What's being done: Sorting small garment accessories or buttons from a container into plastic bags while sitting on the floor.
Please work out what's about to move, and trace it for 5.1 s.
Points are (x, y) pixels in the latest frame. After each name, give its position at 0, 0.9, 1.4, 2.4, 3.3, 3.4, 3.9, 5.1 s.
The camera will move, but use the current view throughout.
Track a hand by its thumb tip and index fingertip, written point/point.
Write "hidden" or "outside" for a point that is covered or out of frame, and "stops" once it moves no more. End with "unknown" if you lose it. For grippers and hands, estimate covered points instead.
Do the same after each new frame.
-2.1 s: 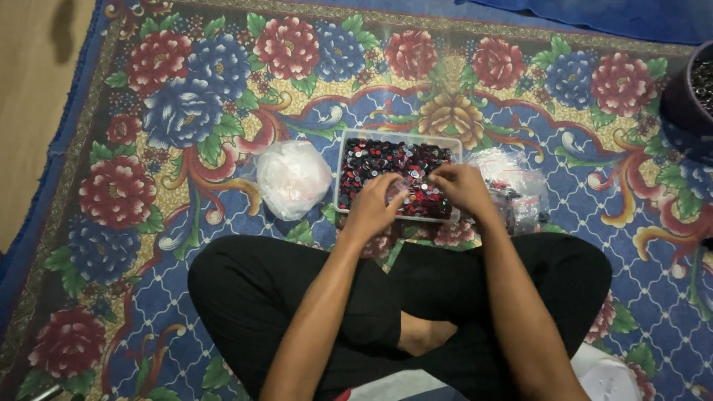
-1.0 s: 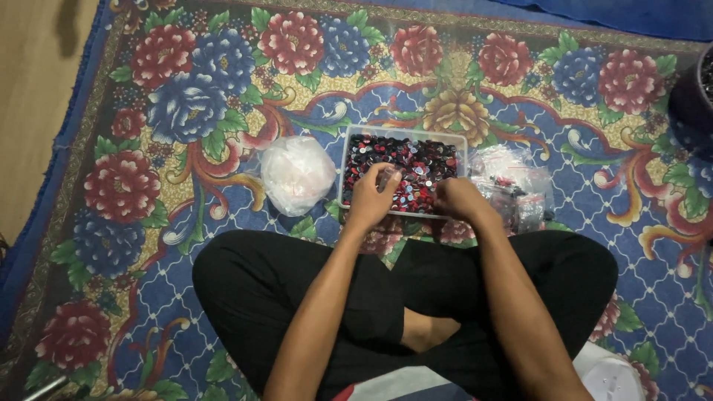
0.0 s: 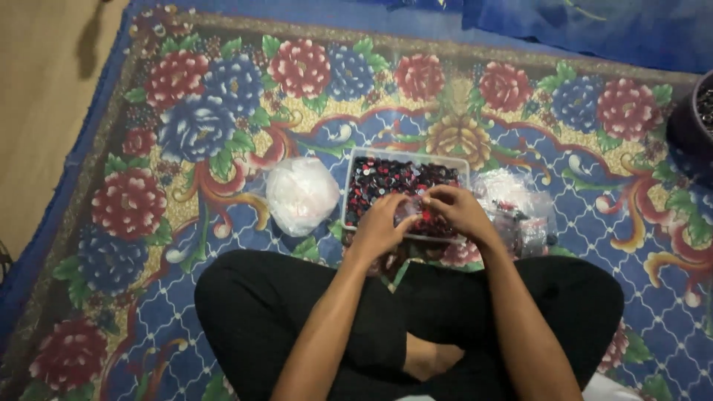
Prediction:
small clear zip bag with buttons: (411, 209) (406, 213) (409, 214) (389, 200) (409, 214) (410, 211) stops
left hand: (415, 221)/(410, 200) (413, 221)/(408, 203) (415, 224)/(412, 204) (400, 194)/(394, 187) (414, 222)/(410, 201) (414, 220)/(409, 199) (407, 204)/(407, 199) (403, 198)/(405, 196)
right hand: (424, 203)/(420, 198) (425, 215)/(427, 211) (416, 216)/(415, 208) (425, 224)/(427, 220) (417, 210)/(417, 205) (420, 204)/(418, 200) (413, 207)/(415, 200) (417, 202)/(417, 202)

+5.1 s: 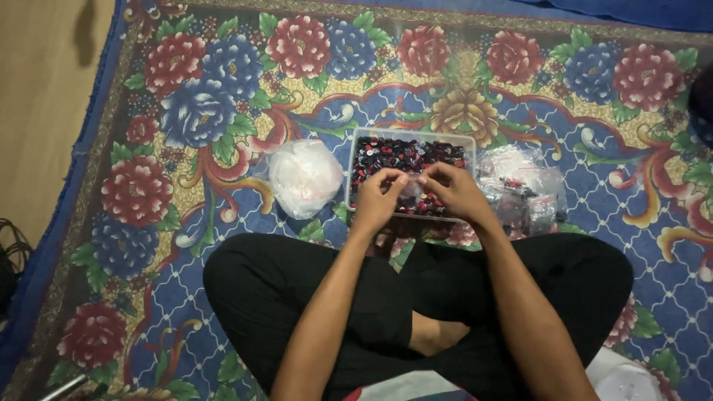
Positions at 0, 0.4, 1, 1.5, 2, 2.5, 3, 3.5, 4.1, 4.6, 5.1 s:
small clear zip bag with buttons: (411, 187) (445, 165) (519, 177) (515, 181) (515, 181) hidden hidden hidden hidden hidden hidden
small clear zip bag: hidden hidden hidden hidden hidden (278, 165) (409, 194) (406, 185) (408, 198) stops
left hand: (406, 178)/(407, 176) (389, 167)/(391, 167) (306, 176)/(300, 171) (313, 185)/(301, 178) (313, 187)/(309, 187) (282, 169)/(272, 160) (404, 190)/(405, 185) (391, 184)/(391, 178) (420, 210)/(414, 180) (415, 207)/(412, 177) (418, 207)/(412, 175)
right hand: (420, 181)/(420, 181) (453, 167)/(454, 166) (546, 169)/(540, 160) (538, 173)/(534, 159) (539, 168)/(545, 154) (554, 143)/(563, 129) (417, 188)/(409, 169) (421, 185)/(420, 169) (412, 191)/(410, 169) (418, 185)/(418, 165) (421, 180)/(418, 169)

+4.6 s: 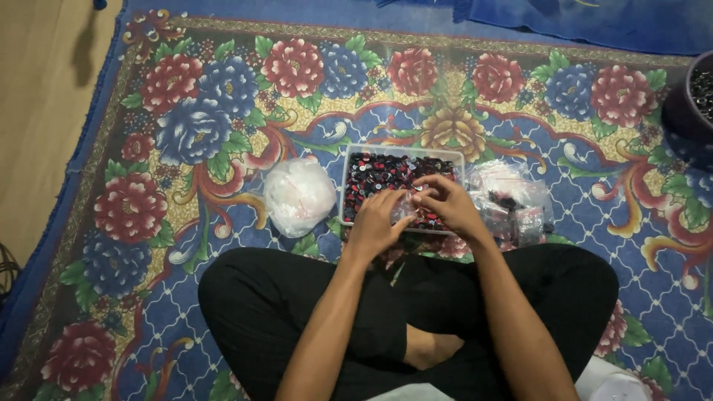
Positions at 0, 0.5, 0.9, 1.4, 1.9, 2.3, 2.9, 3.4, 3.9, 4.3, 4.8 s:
small clear zip bag: (405, 208) (405, 208) (402, 204) (405, 204) (403, 204) (407, 208) (406, 210) (409, 205) (407, 208) (409, 212) (379, 195)
left hand: (411, 222)/(408, 192) (414, 221)/(408, 190) (416, 217)/(405, 185) (405, 202)/(402, 197) (409, 216)/(405, 197) (412, 220)/(413, 194) (412, 229)/(409, 194) (403, 211)/(402, 195) (411, 228)/(410, 189) (416, 229)/(416, 206) (396, 199)/(385, 179)
right hand: (414, 200)/(413, 180) (417, 195)/(414, 184) (412, 204)/(410, 183) (411, 204)/(413, 184) (409, 203)/(407, 194) (408, 206)/(409, 202) (413, 209)/(411, 198) (425, 210)/(417, 194) (416, 216)/(410, 198) (416, 221)/(404, 190) (425, 197)/(423, 191)

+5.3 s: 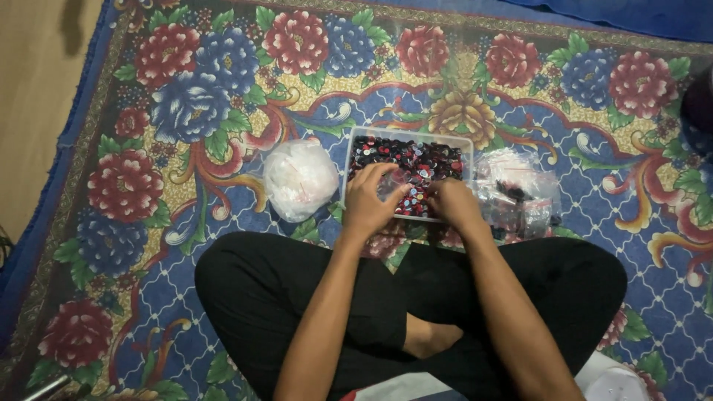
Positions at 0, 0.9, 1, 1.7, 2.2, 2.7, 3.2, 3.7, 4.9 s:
small clear zip bag: (393, 186) (400, 193) (401, 194) (406, 195) (406, 192) (401, 189) (401, 190) (406, 196) (394, 182)
left hand: (409, 189)/(398, 167) (410, 205)/(406, 180) (408, 206)/(406, 179) (413, 205)/(412, 181) (414, 202)/(410, 177) (412, 192)/(404, 173) (413, 200)/(406, 175) (414, 207)/(412, 182) (409, 184)/(397, 170)
right hand: (429, 201)/(425, 196) (429, 198)/(431, 192) (431, 193)/(432, 189) (417, 192)/(414, 185) (430, 178)/(427, 176) (428, 197)/(428, 194) (427, 199)/(425, 195) (417, 196)/(416, 188) (431, 208)/(429, 204)

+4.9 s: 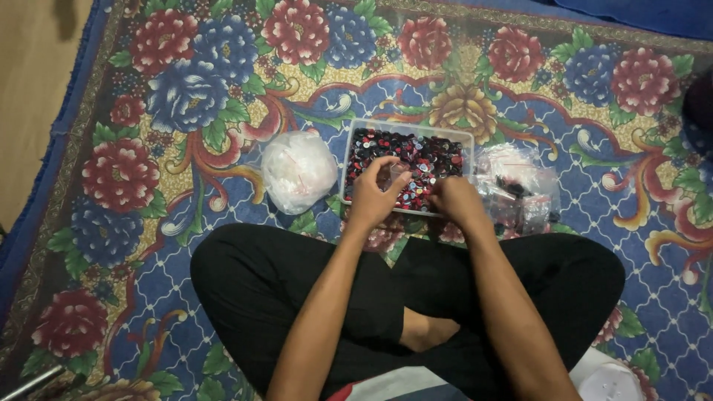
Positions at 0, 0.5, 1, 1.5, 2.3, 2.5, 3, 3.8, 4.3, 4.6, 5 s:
small clear zip bag: (394, 175) (402, 183) (409, 187) (402, 179) (390, 173) (391, 172) (405, 187) (399, 179) (393, 175) (396, 178) (408, 191)
left hand: (409, 177)/(398, 163) (414, 190)/(407, 167) (417, 201)/(416, 175) (415, 189)/(406, 167) (405, 171)/(394, 158) (406, 172)/(395, 159) (417, 196)/(412, 171) (413, 184)/(402, 165) (410, 178)/(398, 162) (414, 184)/(402, 167) (418, 201)/(414, 176)
right hand: (430, 202)/(429, 198) (429, 184)/(430, 174) (415, 189)/(419, 176) (427, 180)/(432, 175) (431, 199)/(435, 198) (432, 201)/(434, 198) (433, 185)/(429, 184) (427, 198)/(427, 193) (430, 197)/(435, 196) (434, 182)/(435, 185) (427, 178)/(426, 179)

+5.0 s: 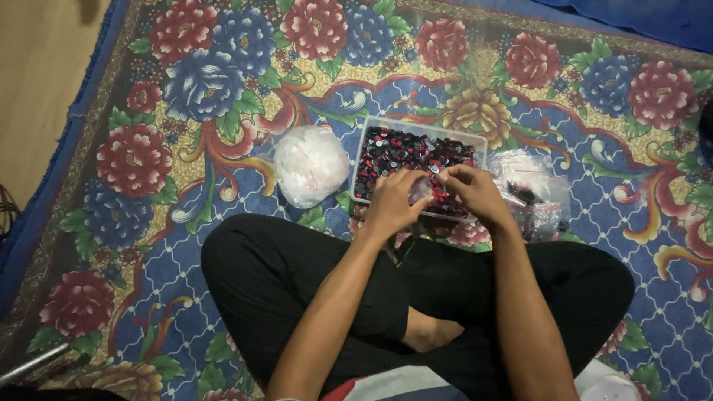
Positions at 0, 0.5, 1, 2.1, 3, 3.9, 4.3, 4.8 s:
small clear zip bag: (420, 190) (421, 190) (408, 175) (410, 179) (409, 178) (410, 178) (419, 188) (415, 181)
left hand: (430, 201)/(427, 176) (430, 201)/(428, 177) (424, 179)/(411, 161) (426, 187)/(414, 168) (424, 182)/(413, 164) (425, 184)/(414, 164) (429, 199)/(427, 175) (430, 187)/(420, 168)
right hand: (440, 179)/(439, 180) (437, 185)/(437, 182) (436, 200)/(434, 192) (438, 182)/(442, 180) (436, 196)/(438, 190) (446, 174)/(446, 174) (431, 186)/(430, 179) (442, 176)/(441, 173)

